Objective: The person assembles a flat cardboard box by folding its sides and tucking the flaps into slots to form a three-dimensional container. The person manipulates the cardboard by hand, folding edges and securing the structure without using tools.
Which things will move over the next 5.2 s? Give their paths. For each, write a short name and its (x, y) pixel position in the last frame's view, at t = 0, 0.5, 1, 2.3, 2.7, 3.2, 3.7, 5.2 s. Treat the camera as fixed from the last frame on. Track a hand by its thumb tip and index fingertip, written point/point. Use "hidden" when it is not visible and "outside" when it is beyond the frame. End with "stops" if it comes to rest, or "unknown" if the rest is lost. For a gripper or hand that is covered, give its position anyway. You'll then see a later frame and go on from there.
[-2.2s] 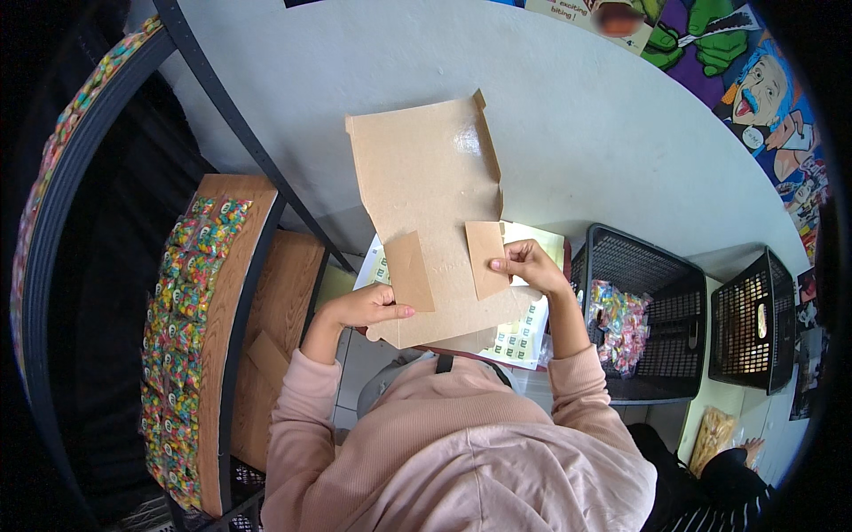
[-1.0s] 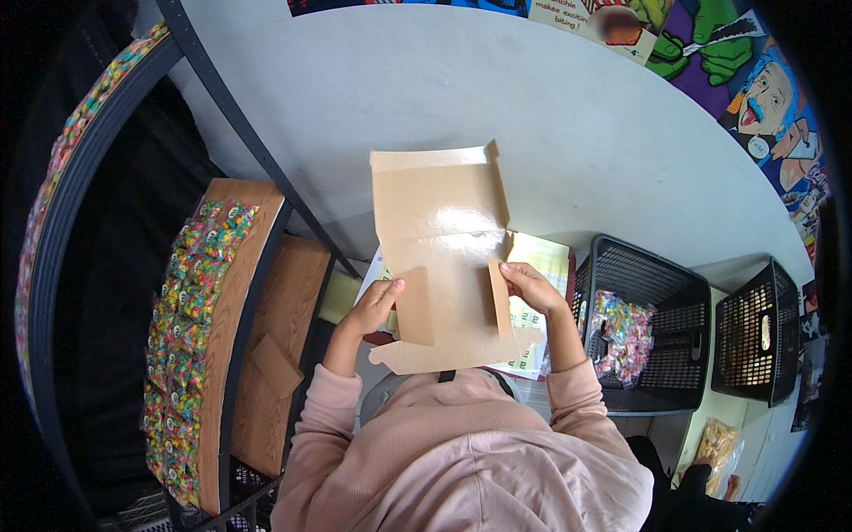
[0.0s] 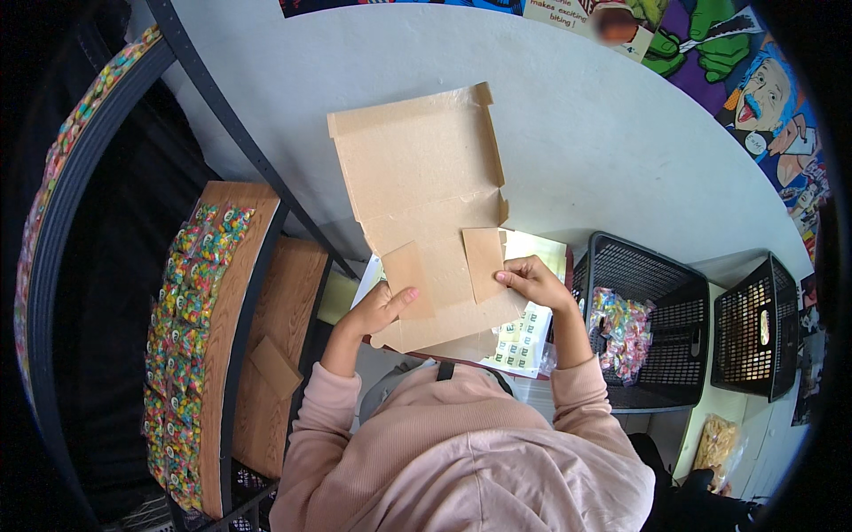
brown cardboard box: (429, 219) (416, 211) (403, 227) (381, 216) (383, 217) (389, 227) (369, 233) (405, 235)
left hand: (415, 288)/(421, 286) (405, 266)/(415, 257) (402, 279)/(403, 257) (380, 280)/(392, 267) (381, 275)/(391, 259) (402, 282)/(413, 262) (389, 258)/(401, 237) (376, 279)/(390, 263)
right hand: (496, 277)/(493, 284) (507, 256)/(507, 240) (512, 268)/(514, 253) (489, 278)/(483, 274) (492, 270)/(484, 277) (514, 235)/(499, 245) (456, 303)/(458, 281) (482, 268)/(478, 263)

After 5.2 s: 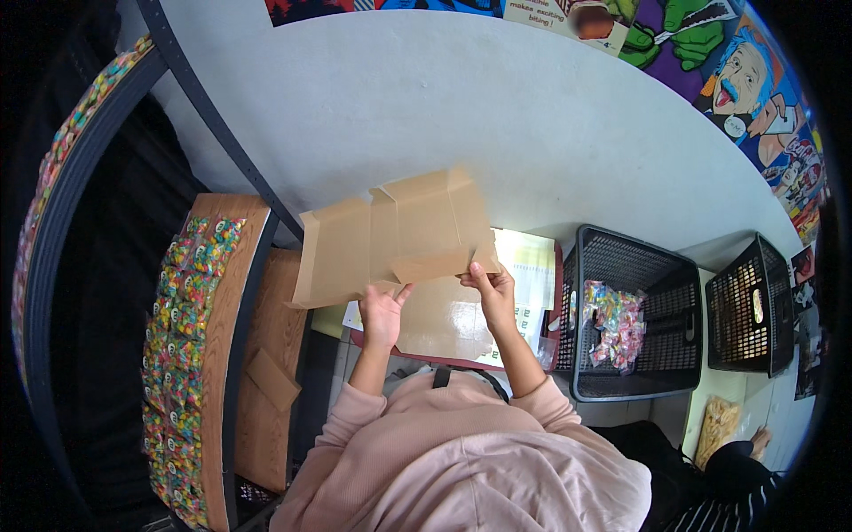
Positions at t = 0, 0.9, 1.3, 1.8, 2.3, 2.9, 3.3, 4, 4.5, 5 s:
brown cardboard box: (397, 237) (408, 237) (414, 219) (447, 252) (465, 219) (473, 242) (462, 263) (446, 273) stops
left hand: (371, 282)/(384, 266) (369, 273)/(389, 263) (386, 263)/(411, 253) (453, 319)/(492, 329) (481, 249)/(482, 236) (476, 238)/(477, 232) (466, 238)/(476, 236) (446, 259)/(453, 255) stops
right hand: (473, 265)/(469, 261) (492, 275)/(503, 260) (486, 262)/(527, 215) (499, 245)/(534, 203) (500, 246)/(534, 186) (497, 214)/(500, 187) (496, 215)/(496, 201) (468, 233)/(468, 234) (464, 244)/(463, 240) (464, 252)/(468, 249)

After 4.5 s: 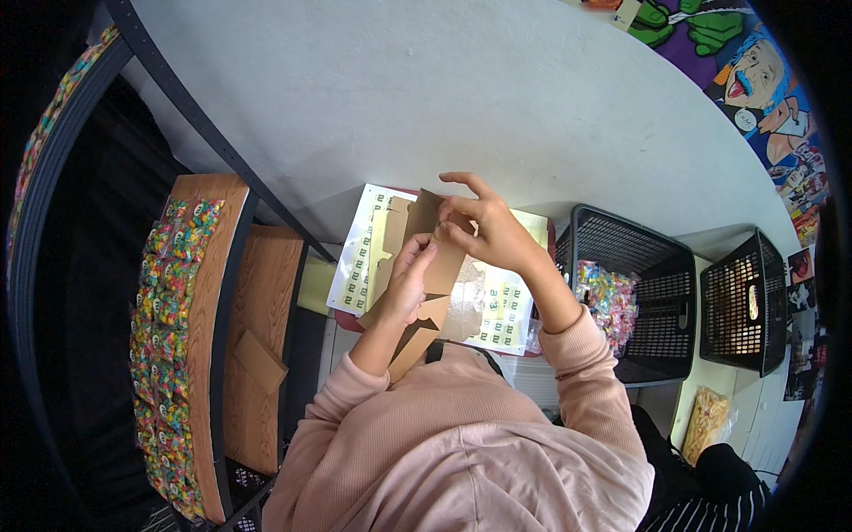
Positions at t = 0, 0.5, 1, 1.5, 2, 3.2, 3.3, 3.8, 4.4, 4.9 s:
brown cardboard box: (433, 266) (431, 264) (429, 264) (426, 263) (429, 265) (419, 234) (422, 225) (417, 225) (448, 234) (473, 229)
left hand: (431, 244)/(440, 240) (428, 242)/(440, 238) (429, 244)/(440, 238) (427, 247)/(438, 245) (424, 250)/(434, 247) (441, 254)/(445, 239) (439, 256)/(443, 244) (422, 276)/(427, 274) (422, 224)/(418, 206) (443, 221)/(435, 200)
right hand: (451, 225)/(450, 221) (452, 235)/(456, 232) (442, 234)/(440, 209) (443, 235)/(434, 207) (442, 237)/(437, 209) (460, 243)/(456, 214) (458, 249)/(461, 216) (441, 281)/(450, 261) (455, 299)/(477, 270) (504, 297)/(505, 267)

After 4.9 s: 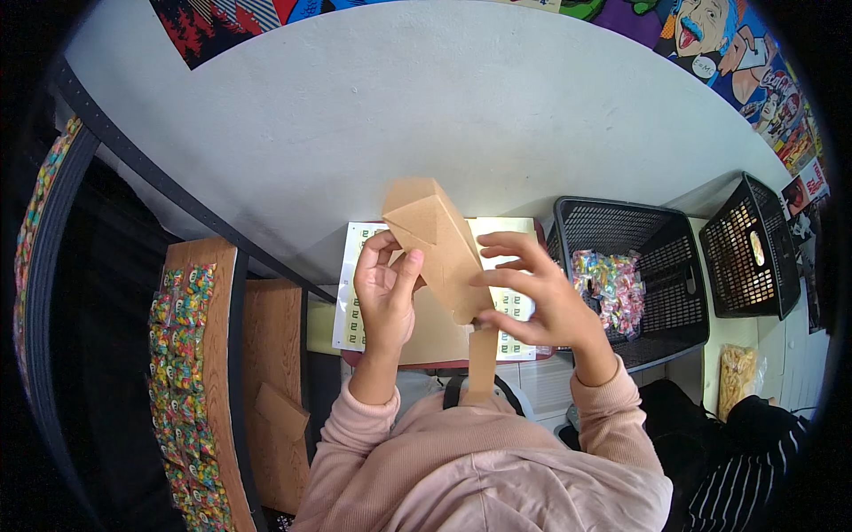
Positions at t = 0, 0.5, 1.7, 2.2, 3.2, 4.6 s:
brown cardboard box: (442, 253) (447, 234) (450, 233) (442, 244) (448, 234) (451, 229)
left hand: (411, 251)/(401, 232) (422, 221)/(415, 204) (472, 263)/(471, 244) (474, 275)/(463, 250) (469, 267)/(459, 244) (467, 262)/(458, 243)
right hand: (487, 311)/(480, 283) (486, 298)/(487, 270) (495, 265)/(502, 248) (490, 262)/(495, 245) (497, 254)/(496, 238) (482, 261)/(486, 242)

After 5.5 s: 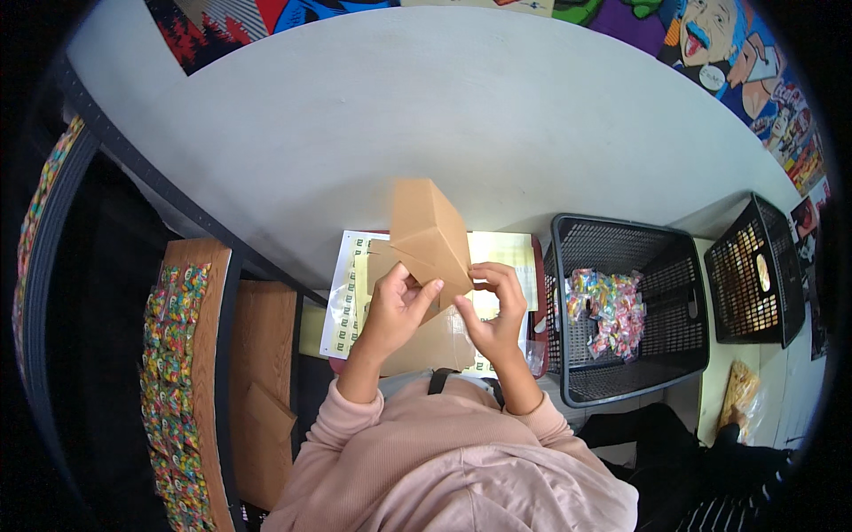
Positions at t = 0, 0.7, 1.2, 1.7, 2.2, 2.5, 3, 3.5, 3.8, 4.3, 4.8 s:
brown cardboard box: (430, 242) (412, 252) (385, 259) (387, 263) (396, 251) (401, 246) (405, 243) (408, 240) (408, 241) (412, 242) (417, 237)
left hand: (440, 286)/(439, 268) (434, 323)/(440, 280) (444, 270)/(431, 231) (442, 289)/(433, 244) (446, 275)/(434, 254) (443, 275)/(430, 255) (442, 274)/(432, 261) (443, 272)/(431, 253) (454, 274)/(444, 252) (458, 269)/(457, 258) (455, 268)/(450, 232)
right hand: (458, 298)/(482, 254) (476, 306)/(504, 246) (469, 333)/(515, 256) (474, 283)/(489, 264) (468, 257)/(490, 248) (467, 254)/(488, 244) (462, 256)/(486, 248) (462, 256)/(486, 248) (472, 260)/(487, 250) (471, 272)/(486, 243) (467, 285)/(474, 261)

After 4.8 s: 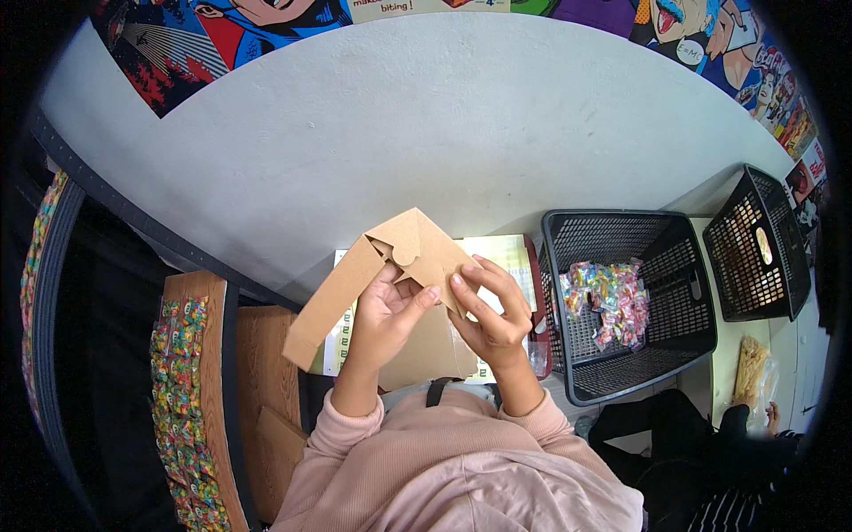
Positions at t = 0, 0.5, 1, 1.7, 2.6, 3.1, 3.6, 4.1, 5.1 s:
brown cardboard box: (393, 259) (395, 248) (416, 256) (424, 250) (402, 275) (400, 273) (397, 270) (395, 274) (404, 265)
left hand: (434, 287)/(426, 250) (416, 282)/(422, 255) (425, 297)/(430, 283) (438, 297)/(438, 271) (434, 301)/(432, 284) (418, 286)/(425, 273) (413, 287)/(429, 276) (407, 286)/(421, 274) (407, 280)/(406, 283)
right hand: (450, 300)/(452, 278) (437, 329)/(442, 296) (449, 271)/(445, 236) (445, 258)/(450, 242) (431, 279)/(431, 258) (433, 273)/(430, 249) (431, 273)/(424, 247) (426, 276)/(416, 249) (447, 269)/(440, 231)

